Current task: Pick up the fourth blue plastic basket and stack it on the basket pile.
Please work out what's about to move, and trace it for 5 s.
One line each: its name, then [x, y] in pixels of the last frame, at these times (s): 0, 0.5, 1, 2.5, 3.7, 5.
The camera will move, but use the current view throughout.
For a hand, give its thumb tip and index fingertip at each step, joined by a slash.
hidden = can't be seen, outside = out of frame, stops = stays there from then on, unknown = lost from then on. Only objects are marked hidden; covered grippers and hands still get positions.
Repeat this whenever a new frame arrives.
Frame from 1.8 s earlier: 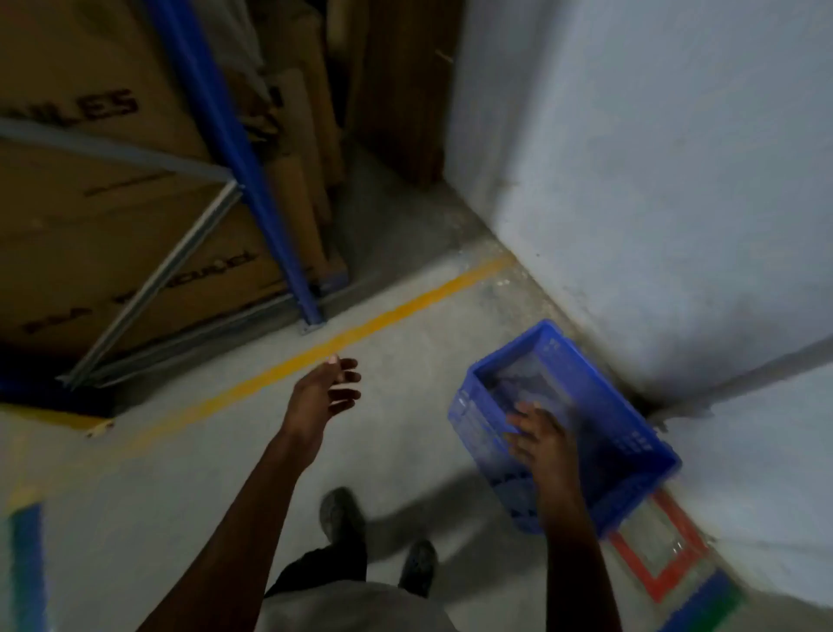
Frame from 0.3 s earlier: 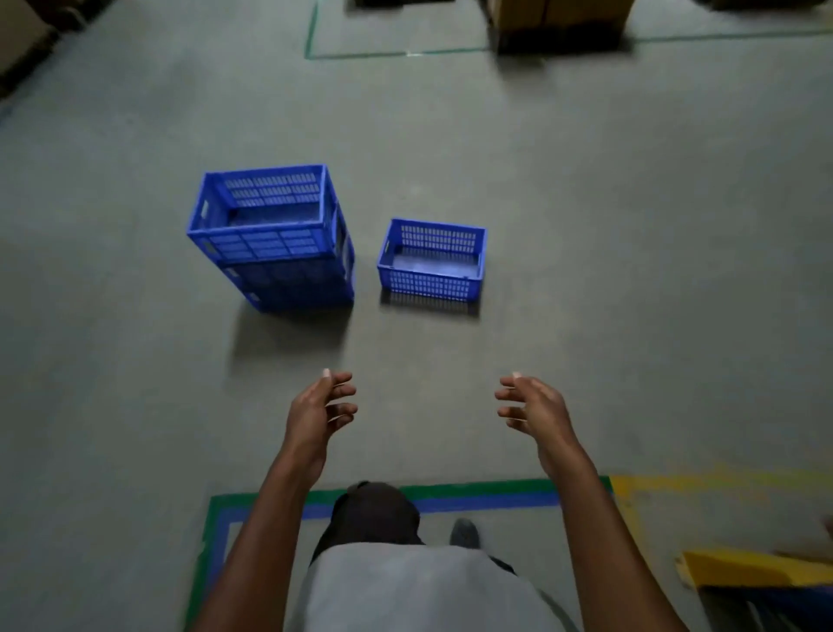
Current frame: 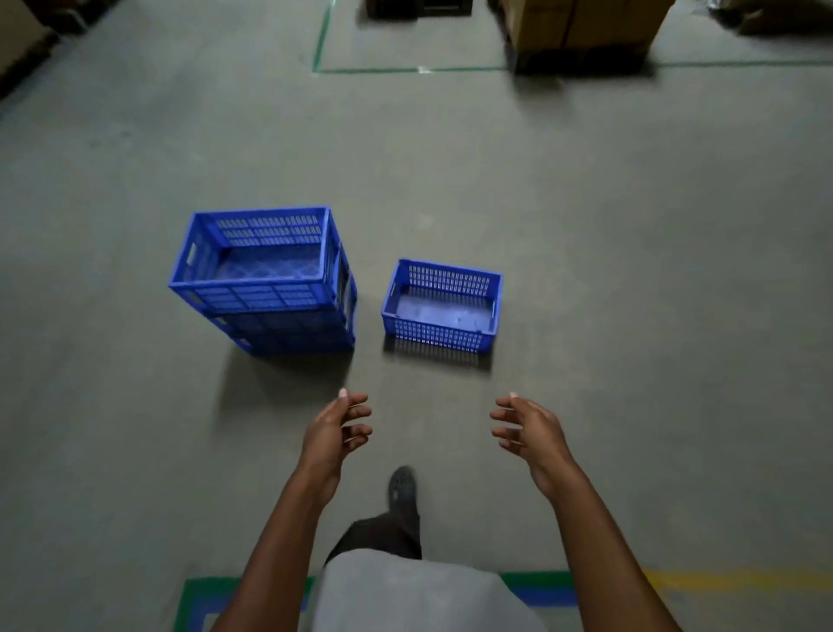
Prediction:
blue plastic basket with solid bottom: [442, 308] [442, 308] [442, 308] [451, 247] [558, 122] outside
left hand: [347, 393]/[368, 401] [383, 256]/[391, 268] [406, 257]/[410, 264] [389, 210]/[391, 222] [487, 18]/[488, 46] outside
right hand: [510, 401]/[495, 408] [495, 271]/[488, 277] [491, 270]/[488, 276] [521, 225]/[515, 238] [712, 124]/[684, 144] unknown

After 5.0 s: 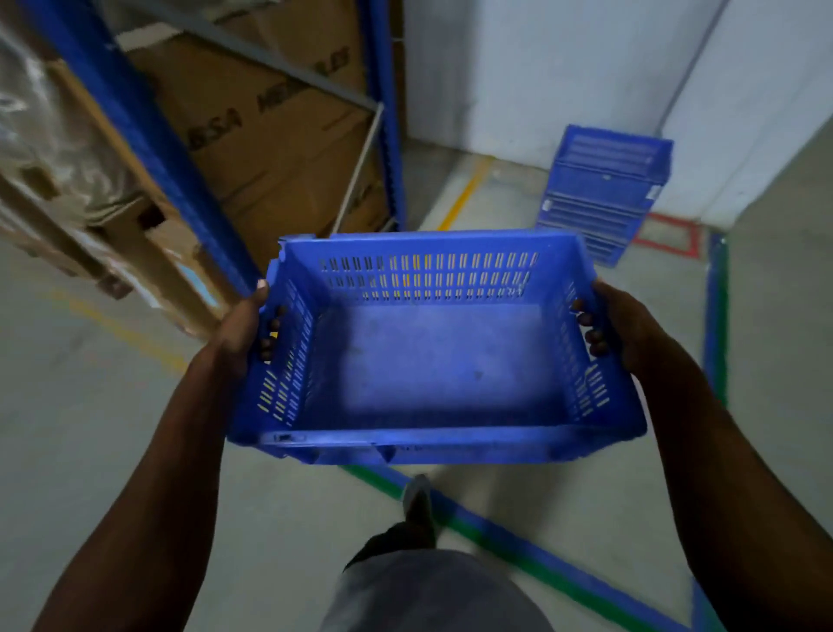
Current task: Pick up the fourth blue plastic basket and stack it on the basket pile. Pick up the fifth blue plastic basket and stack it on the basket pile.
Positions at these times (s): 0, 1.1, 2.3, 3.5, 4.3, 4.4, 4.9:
blue plastic basket with solid bottom: [436, 352] [612, 115] [631, 103] [627, 117] [632, 110] stops
left hand: [265, 279]/[284, 313] [528, 76]/[532, 89] [574, 81]/[573, 92] [570, 99]/[570, 109] [588, 60]/[587, 68] [586, 52]/[588, 60] [546, 93]/[551, 98]
right hand: [593, 279]/[576, 309] [725, 103]/[708, 118] [700, 97]/[691, 106] [692, 108]/[682, 121] [685, 62]/[678, 70] [677, 57]/[668, 61] [593, 69]/[590, 72]

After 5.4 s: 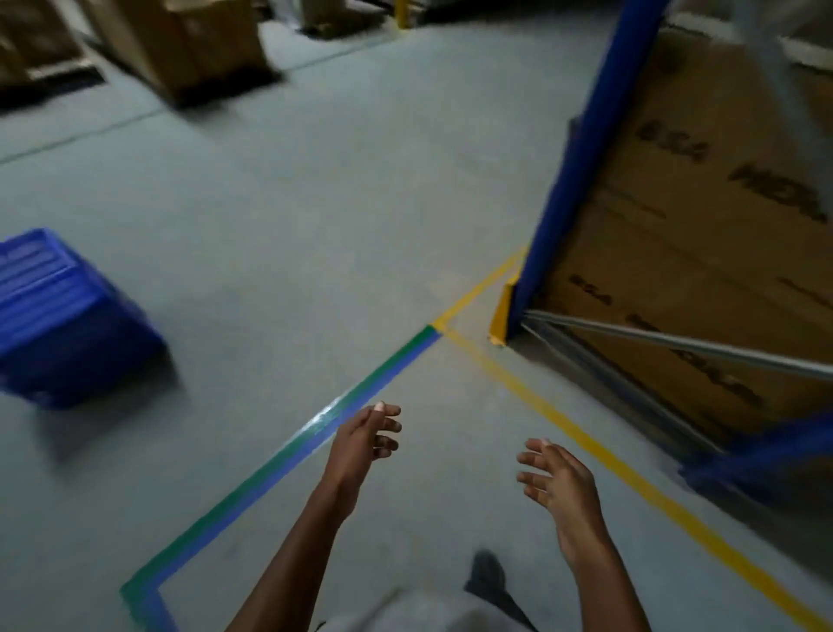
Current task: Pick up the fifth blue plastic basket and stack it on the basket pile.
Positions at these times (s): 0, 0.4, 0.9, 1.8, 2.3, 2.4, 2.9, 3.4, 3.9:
blue plastic basket with lattice bottom: [33, 287] [33, 287] [33, 287] [33, 287] [23, 293] [32, 299] [49, 308] outside outside
left hand: [382, 409]/[400, 418] [163, 374]/[187, 372] outside/[3, 368] outside outside outside outside outside outside
right hand: [541, 449]/[522, 450] [309, 316]/[301, 325] [87, 263]/[87, 278] outside [31, 235]/[51, 238] [30, 239]/[64, 234] [60, 234]/[65, 248] outside/[6, 193] outside

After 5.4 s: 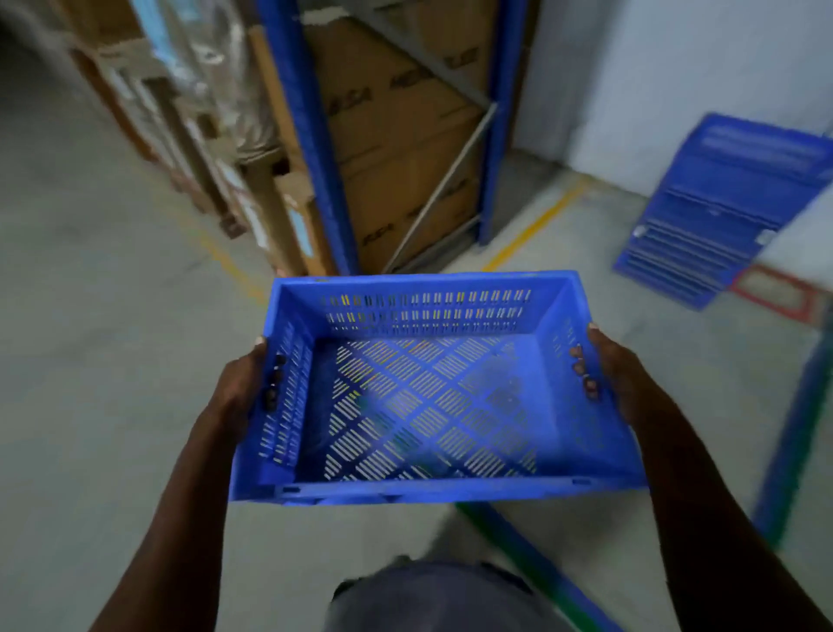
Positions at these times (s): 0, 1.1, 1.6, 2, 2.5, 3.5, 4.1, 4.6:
blue plastic basket with lattice bottom: [436, 388] [695, 146] [771, 96] [806, 85] [800, 90] [789, 102] [786, 103] [784, 108]
left hand: [263, 336]/[284, 362] [611, 92]/[612, 109] [694, 54]/[696, 65] [724, 55]/[730, 59] [724, 62]/[729, 69] [721, 74]/[720, 83] [719, 74]/[718, 83] [718, 74]/[712, 87]
right hand: [589, 323]/[573, 353] [832, 146]/[806, 164] outside outside outside outside outside outside

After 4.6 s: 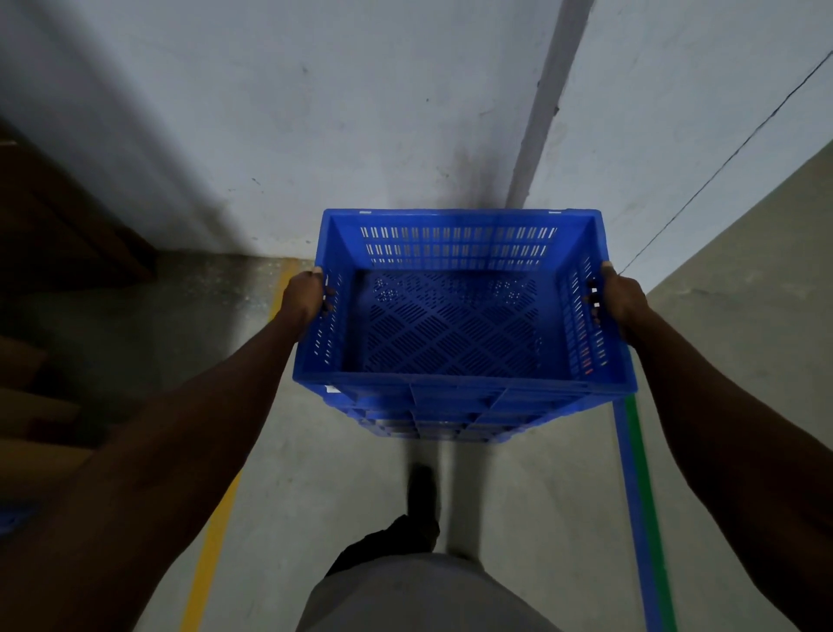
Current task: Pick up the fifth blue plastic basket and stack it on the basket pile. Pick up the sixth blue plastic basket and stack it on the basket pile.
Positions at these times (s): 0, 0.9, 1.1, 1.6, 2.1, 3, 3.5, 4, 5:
blue plastic basket with lattice bottom: [463, 309] [448, 320] stops
left hand: [318, 269]/[326, 282] outside outside unknown
right hand: [607, 262]/[588, 293] [431, 514]/[428, 529] outside unknown

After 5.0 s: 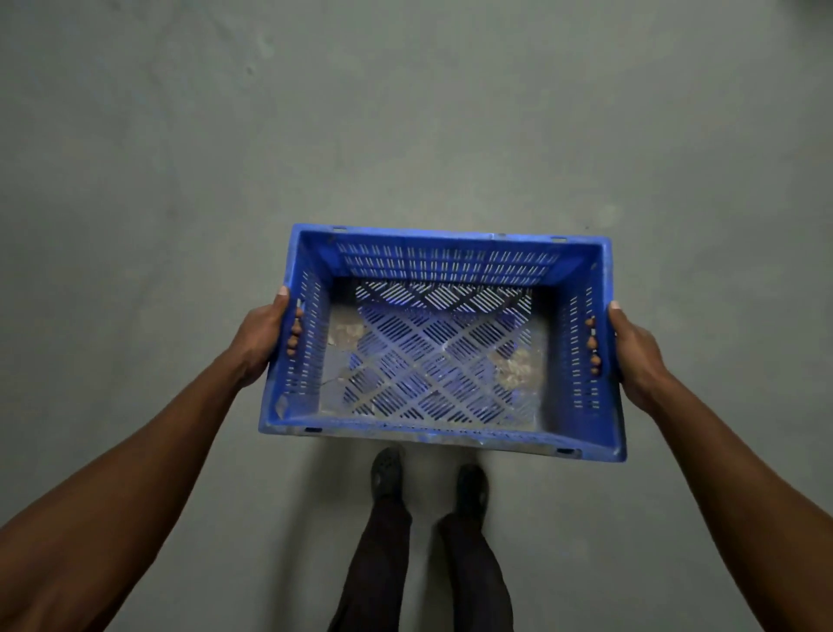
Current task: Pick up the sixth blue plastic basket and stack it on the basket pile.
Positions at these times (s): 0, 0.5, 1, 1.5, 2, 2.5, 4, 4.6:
dusty blue basket with lattice bottom: [445, 343] [482, 345] [621, 380] outside outside hidden hidden hidden
left hand: [287, 285]/[301, 316] [99, 253]/[173, 310] [363, 54]/[394, 167] outside unknown
right hand: [612, 302]/[588, 326] outside outside unknown

